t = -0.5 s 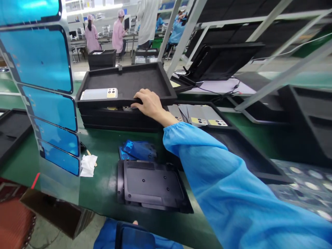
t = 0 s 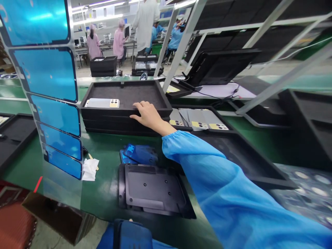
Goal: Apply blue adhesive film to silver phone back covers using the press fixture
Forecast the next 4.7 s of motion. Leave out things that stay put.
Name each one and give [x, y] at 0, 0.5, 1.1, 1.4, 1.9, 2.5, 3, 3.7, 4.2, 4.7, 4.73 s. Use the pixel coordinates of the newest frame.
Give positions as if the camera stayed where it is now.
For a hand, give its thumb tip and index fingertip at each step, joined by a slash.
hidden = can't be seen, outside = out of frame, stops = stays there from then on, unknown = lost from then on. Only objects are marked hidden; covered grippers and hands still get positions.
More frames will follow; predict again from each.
thick stack of silver phone covers with blue film: hidden outside [136, 237] [148, 186] [153, 126] [128, 118] [104, 81] [98, 93] stops
right hand: [131, 116]/[132, 107] outside/[122, 247] outside [153, 200]/[143, 194] [155, 136]/[148, 132] [133, 156]/[133, 115] [116, 104]/[114, 83] [106, 100]/[106, 98] [101, 91]/[102, 89] [112, 95]/[112, 96] [112, 95]/[112, 97]

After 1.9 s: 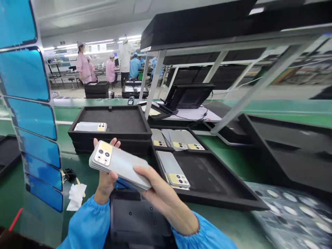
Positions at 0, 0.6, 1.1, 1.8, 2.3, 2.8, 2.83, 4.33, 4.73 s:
thick stack of silver phone covers with blue film: [120, 165] [105, 152] [91, 114] [89, 118] [88, 118] [88, 118] [88, 118] hidden [96, 119]
left hand: [114, 168]/[98, 139] [115, 151]/[83, 135] [77, 142]/[68, 138] [88, 139]/[89, 137] [97, 141]/[100, 140] [105, 145]/[109, 145] [106, 146]/[110, 145] [94, 139]/[99, 143] [96, 139]/[101, 142]
right hand: [133, 165]/[130, 159] [116, 184]/[117, 141] [104, 128]/[103, 110] [97, 123]/[97, 120] [92, 115]/[94, 113] [101, 120]/[102, 120] [101, 120]/[102, 121] unknown

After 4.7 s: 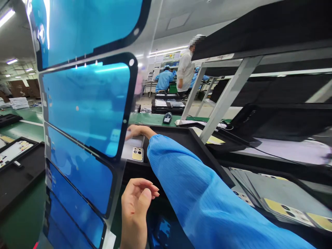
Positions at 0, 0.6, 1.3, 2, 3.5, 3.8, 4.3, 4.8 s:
thick stack of silver phone covers with blue film: [130, 136] [161, 174] outside [185, 245] [130, 138] [130, 138] [123, 137] [125, 137]
left hand: [149, 184]/[154, 188] [141, 193]/[126, 166] [158, 192]/[199, 218] unknown
right hand: [123, 125]/[123, 124] [153, 171]/[143, 167] outside/[195, 199] [183, 231]/[148, 185] [131, 120]/[131, 120] [147, 132]/[147, 133] [133, 129]/[133, 128] [130, 123]/[130, 124]

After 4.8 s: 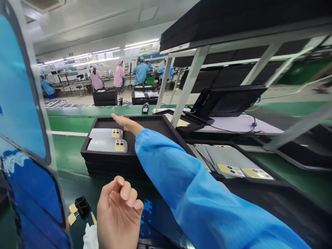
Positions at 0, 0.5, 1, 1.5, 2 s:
left hand: [115, 183]/[115, 186] [114, 179]/[113, 182] [114, 180]/[113, 183] [115, 180]/[114, 184] [121, 183]/[122, 188]
right hand: [109, 119]/[110, 120] [114, 120]/[116, 119] [90, 137]/[90, 133] [113, 126]/[114, 122] [109, 134]/[110, 130]

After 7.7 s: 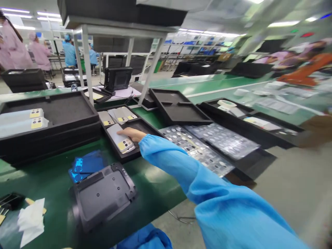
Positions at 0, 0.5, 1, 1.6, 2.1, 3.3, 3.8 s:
small pile of blue-filmed phone covers: [87, 166] [87, 166] [89, 173] [78, 179] [73, 172] [82, 171] [65, 172]
stack of silver phone covers: [121, 138] [118, 145] stops
right hand: [116, 131]/[116, 132] [111, 143]/[110, 133] [93, 170]/[92, 165] [87, 174]/[87, 173] [83, 171]/[82, 165] [94, 171]/[94, 168] [73, 172]/[72, 169]

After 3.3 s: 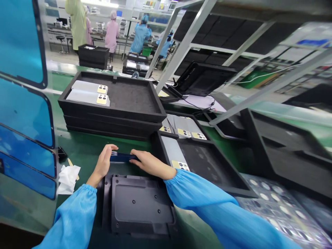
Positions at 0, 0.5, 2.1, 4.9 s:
small pile of blue-filmed phone covers: [123, 157] [104, 148] [90, 140] hidden
stack of silver phone covers: [175, 153] [175, 153] [178, 152] outside
left hand: [109, 146]/[116, 148] [76, 154]/[79, 150] [90, 225]/[85, 216] outside/[233, 212]
right hand: [128, 162]/[128, 158] [109, 151]/[108, 147] [180, 140]/[176, 140] [322, 234]/[287, 210]

